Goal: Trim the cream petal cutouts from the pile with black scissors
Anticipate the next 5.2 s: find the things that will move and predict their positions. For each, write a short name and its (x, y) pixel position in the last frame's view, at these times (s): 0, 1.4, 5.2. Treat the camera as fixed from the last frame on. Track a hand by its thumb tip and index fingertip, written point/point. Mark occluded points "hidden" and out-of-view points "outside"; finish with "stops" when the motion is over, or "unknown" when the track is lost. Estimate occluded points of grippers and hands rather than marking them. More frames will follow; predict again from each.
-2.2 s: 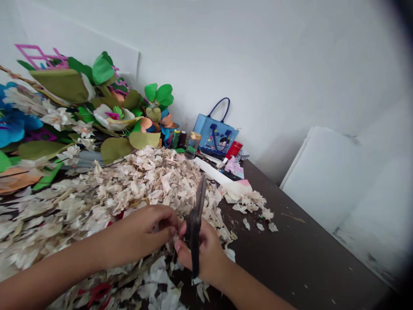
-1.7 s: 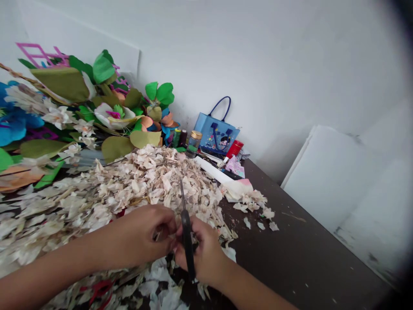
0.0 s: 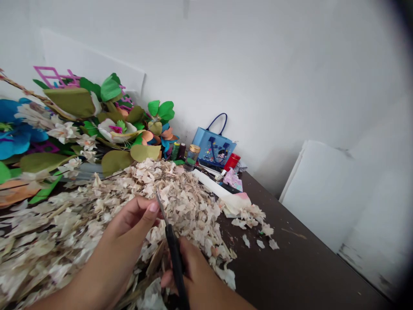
black scissors: (170, 234) (175, 231) (223, 219)
right hand: (162, 275)/(163, 260) (164, 267)/(168, 266) (191, 250)/(193, 228)

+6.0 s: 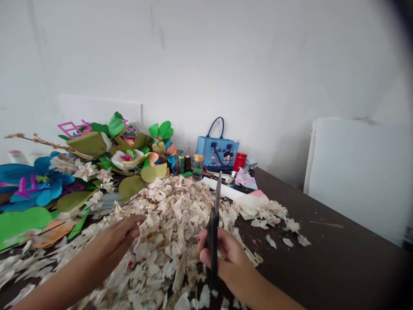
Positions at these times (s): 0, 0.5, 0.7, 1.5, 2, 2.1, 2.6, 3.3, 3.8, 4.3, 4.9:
black scissors: (214, 220) (214, 217) (213, 217) (204, 227) (229, 208) (230, 208) (226, 210) (220, 209) (182, 253) (177, 259) (177, 258)
cream petal cutout: hidden hidden hidden hidden hidden hidden hidden (191, 174) (151, 222) (149, 225) (153, 226)
left hand: (139, 229)/(146, 220) (146, 221)/(150, 218) (156, 223)/(155, 221) (147, 220)/(147, 224) (169, 228)/(172, 233) (177, 212)/(179, 216) (184, 179)/(181, 177) (193, 175)/(188, 177) (151, 222)/(150, 221) (149, 230)/(144, 218) (157, 230)/(148, 222)
right hand: (200, 254)/(200, 242) (204, 246)/(200, 244) (204, 247)/(201, 243) (193, 262)/(196, 257) (212, 228)/(211, 226) (212, 227)/(212, 226) (210, 230)/(210, 227) (207, 233)/(207, 228) outside/(187, 285) outside/(186, 294) outside/(188, 298)

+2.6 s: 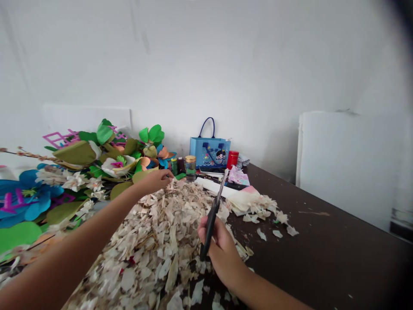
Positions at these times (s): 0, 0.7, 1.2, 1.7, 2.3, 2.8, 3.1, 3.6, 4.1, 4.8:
black scissors: (215, 208) (209, 207) (172, 253) (169, 259) (168, 258) (169, 256) (175, 248) (179, 248) (174, 255) (173, 252)
cream petal cutout: hidden (181, 176) (137, 225) (136, 228) (140, 229) (140, 229) (144, 229) (138, 228) (142, 228) (146, 228)
left hand: (176, 180)/(173, 179) (182, 176)/(178, 179) (136, 226)/(136, 225) (135, 233)/(131, 222) (143, 232)/(135, 226) (145, 234)/(137, 224) (142, 229)/(142, 227) (139, 229)/(135, 234) (139, 226)/(139, 227) (151, 230)/(147, 232)
right hand: (199, 229)/(200, 225) (196, 231)/(197, 227) outside/(178, 282) outside/(177, 292) outside/(179, 295) (173, 307)/(177, 294) (178, 305)/(178, 287) outside/(182, 286) outside/(181, 287) outside/(179, 287)

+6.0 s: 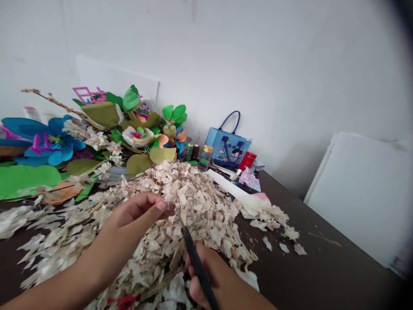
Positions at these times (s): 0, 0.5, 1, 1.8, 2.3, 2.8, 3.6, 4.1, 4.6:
black scissors: (187, 235) (184, 239) (185, 237) (188, 239) (189, 240) (190, 240) (208, 238) hidden hidden
cream petal cutout: (168, 204) (166, 206) (166, 201) (179, 201) (180, 203) (180, 202) (141, 192) hidden hidden
left hand: (171, 203)/(169, 209) (172, 205)/(168, 216) (169, 202)/(168, 209) (177, 199)/(179, 208) (181, 203)/(182, 213) (183, 204)/(180, 213) (138, 188)/(140, 195) unknown
right hand: (190, 291)/(186, 273) (183, 288)/(184, 271) (184, 291)/(182, 271) (166, 293)/(175, 248) (170, 284)/(172, 263) (170, 279)/(175, 262) (195, 283)/(188, 265) unknown

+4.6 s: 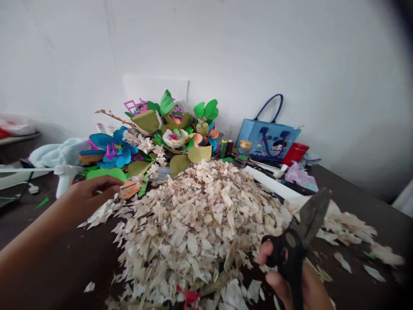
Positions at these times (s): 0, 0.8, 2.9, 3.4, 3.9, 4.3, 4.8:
black scissors: hidden (269, 236) (256, 234) (252, 236) (256, 230) stops
left hand: (125, 191)/(125, 189) (183, 246)/(192, 242) (188, 183)/(189, 190) (186, 192)/(185, 193) (181, 182)/(185, 187) (185, 191)/(182, 194) (173, 206)/(176, 202)

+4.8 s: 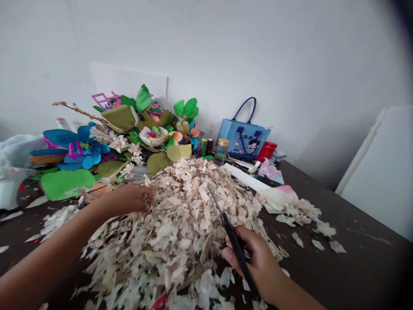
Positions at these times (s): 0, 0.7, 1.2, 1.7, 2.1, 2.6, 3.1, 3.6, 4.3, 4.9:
black scissors: (226, 223) (219, 230) (212, 240) (212, 240) (211, 237) (212, 236) (213, 232) stops
cream petal cutout: hidden (174, 184) (189, 210) (187, 216) (184, 213) (186, 213) (189, 206) (185, 199) (188, 202) (188, 203)
left hand: (148, 207)/(151, 203) (172, 186)/(174, 188) (193, 214)/(189, 223) (193, 219)/(192, 227) (187, 216)/(187, 228) (190, 213)/(184, 229) (191, 203)/(192, 214) (189, 202)/(184, 192) (191, 206)/(184, 193) (189, 206)/(190, 198)
right hand: (223, 250)/(229, 249) (222, 267)/(227, 260) (219, 289)/(219, 264) (217, 283)/(216, 257) (217, 280)/(221, 258) (214, 276)/(224, 263) (217, 275)/(222, 265) (222, 278)/(219, 260) (211, 275)/(215, 259) (212, 266)/(218, 259)

